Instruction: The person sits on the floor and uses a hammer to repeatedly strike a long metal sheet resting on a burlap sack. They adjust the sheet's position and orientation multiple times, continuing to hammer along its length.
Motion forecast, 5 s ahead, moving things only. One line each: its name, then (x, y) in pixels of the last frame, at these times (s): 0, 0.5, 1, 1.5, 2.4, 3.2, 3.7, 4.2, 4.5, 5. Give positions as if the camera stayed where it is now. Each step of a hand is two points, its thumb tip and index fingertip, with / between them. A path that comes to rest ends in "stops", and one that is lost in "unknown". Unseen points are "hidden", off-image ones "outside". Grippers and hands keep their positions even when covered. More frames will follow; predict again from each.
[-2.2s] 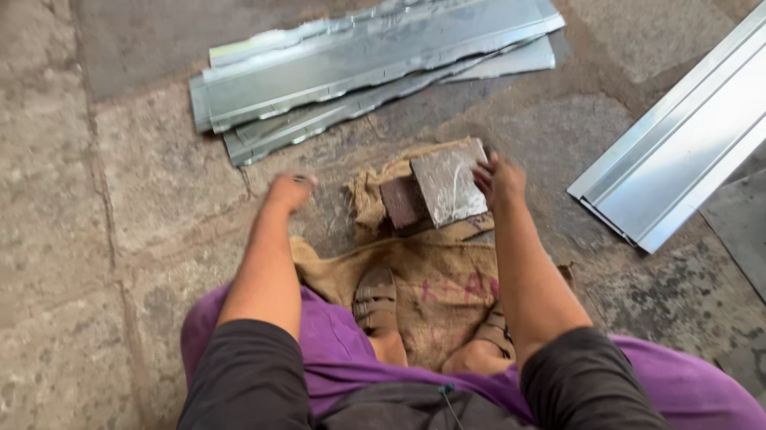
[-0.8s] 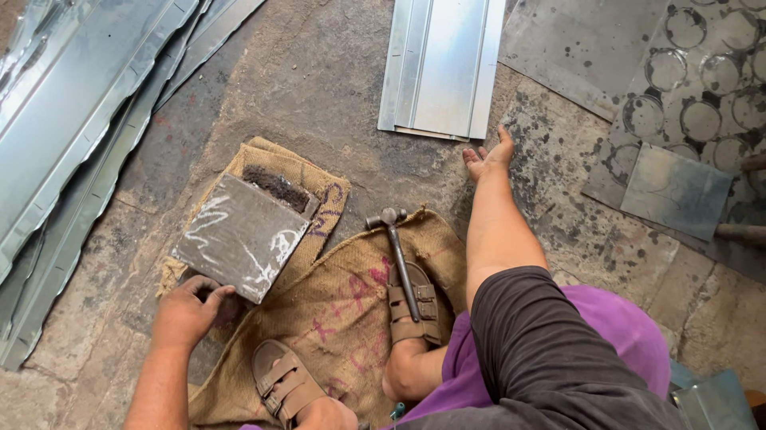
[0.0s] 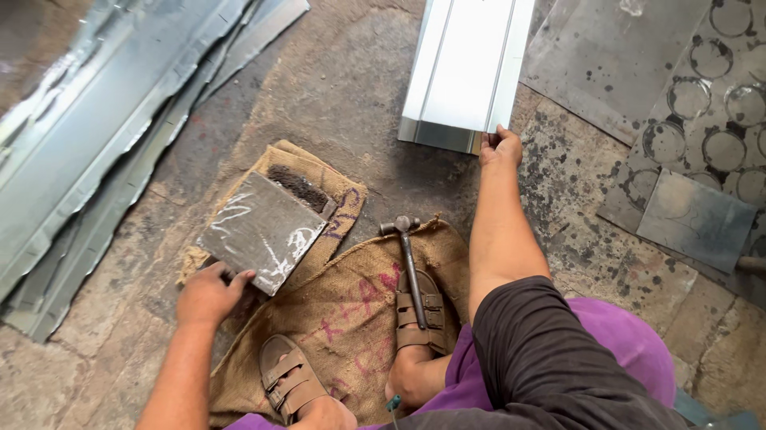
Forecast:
long galvanized metal sheet: (470, 50) (520, 73) outside (337, 265) (252, 202) (246, 199) (266, 183) (263, 183) (257, 186) (239, 207)
ball-peen hammer: (410, 265) (410, 265) (410, 265) (410, 265) (410, 265) (410, 261) (415, 253) (419, 250) (402, 245) (434, 301)
left hand: (251, 271)/(229, 276) (301, 248)/(286, 239) (382, 221)/(382, 182) (285, 192)/(279, 194) (167, 268)/(151, 280) (176, 260)/(150, 281) (178, 263)/(156, 281) (183, 260)/(164, 276) (184, 257)/(161, 273) (192, 256)/(174, 271)
right hand: (502, 119)/(503, 120) (510, 109)/(518, 112) (447, 196)/(456, 189) (429, 247)/(437, 216) (390, 253)/(361, 237) (402, 235)/(405, 226) (414, 250)/(418, 246) (413, 250)/(408, 238) (402, 233)/(394, 237) (346, 263)/(332, 271)

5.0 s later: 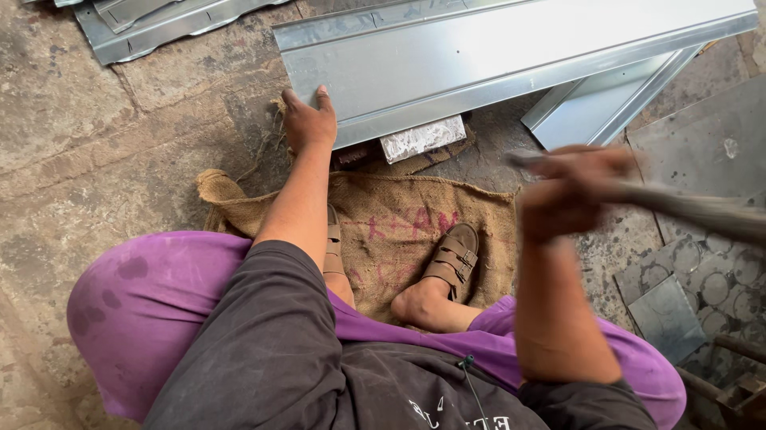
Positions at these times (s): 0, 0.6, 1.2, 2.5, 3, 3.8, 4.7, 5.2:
ball-peen hammer: (676, 203) (734, 188) (717, 205) (674, 136) (517, 111) (645, 168) (473, 134) (444, 145)
right hand: (545, 157)/(524, 158) (606, 156)/(579, 159) (586, 178)/(625, 182) (552, 184)/(577, 164) (506, 166)/(541, 133) (535, 181)/(574, 160) (467, 177)/(483, 150) (443, 185)/(453, 163)

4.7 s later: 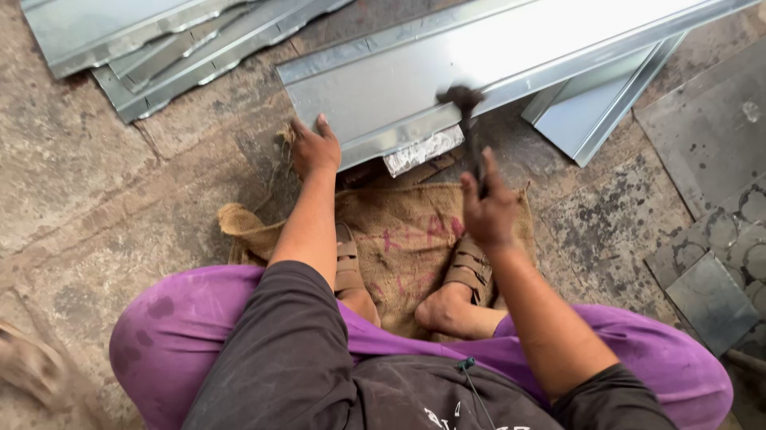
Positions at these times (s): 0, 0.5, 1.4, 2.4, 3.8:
long galvanized metal sheet: (509, 57) (510, 59) (508, 53) (524, 119) (522, 111)
ball-peen hammer: (470, 137) (445, 152) (462, 148) (529, 143) (672, 141)
left hand: (321, 118)/(290, 119) (323, 118)/(294, 120) (317, 119)/(293, 122) (353, 181)/(305, 160) (357, 119)/(332, 103)
right hand: (470, 179)/(482, 151) (449, 190)/(456, 167) (458, 185)/(462, 164) (513, 170)/(509, 175) (572, 138)/(580, 128)

